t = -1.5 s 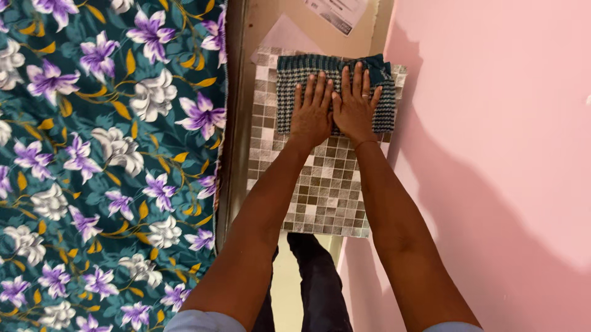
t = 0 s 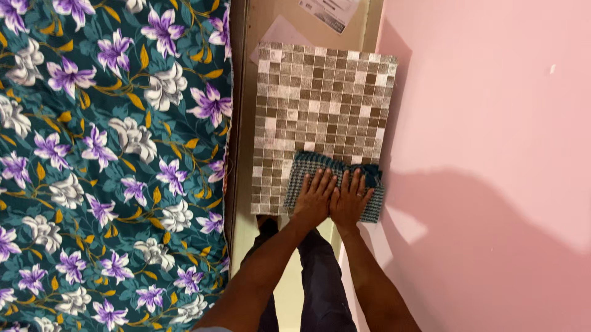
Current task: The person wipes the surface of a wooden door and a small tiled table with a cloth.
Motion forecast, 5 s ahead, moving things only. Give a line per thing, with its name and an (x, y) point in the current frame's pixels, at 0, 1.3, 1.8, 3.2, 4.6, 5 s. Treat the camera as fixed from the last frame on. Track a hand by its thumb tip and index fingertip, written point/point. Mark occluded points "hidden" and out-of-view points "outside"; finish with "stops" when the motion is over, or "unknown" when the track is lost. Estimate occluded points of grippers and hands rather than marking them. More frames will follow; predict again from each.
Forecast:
green checkered cloth: (334, 187) (325, 181) (318, 213) (314, 209) outside outside
left hand: (332, 196)/(334, 174) (321, 191)/(319, 172) (312, 223)/(311, 210) (300, 219)/(290, 203) outside outside
right hand: (336, 188)/(347, 172) (325, 182)/(329, 164) (318, 215)/(326, 201) (313, 217)/(333, 210) outside outside

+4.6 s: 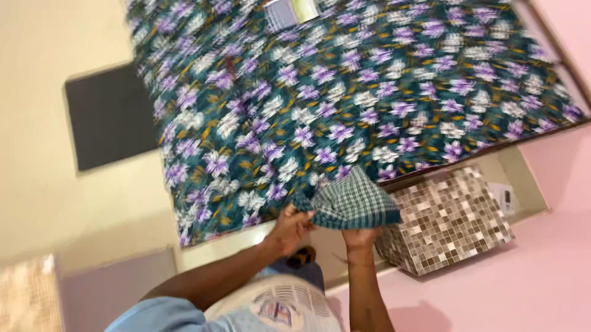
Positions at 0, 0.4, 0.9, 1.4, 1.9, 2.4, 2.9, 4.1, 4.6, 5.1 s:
green checkered cloth: (351, 203) (272, 207) (139, 220) (137, 202) (90, 138) (40, 90) (24, 80) outside outside outside
left hand: (311, 210)/(306, 205) (235, 219)/(230, 212) (89, 229)/(93, 217) (90, 192)/(103, 178) (38, 123)/(48, 115) outside outside outside outside outside
right hand: (373, 207)/(363, 193) (297, 199)/(281, 188) (173, 211)/(170, 200) (170, 197)/(163, 183) (128, 144)/(131, 137) (81, 89)/(71, 88) (69, 77)/(59, 77) outside outside outside

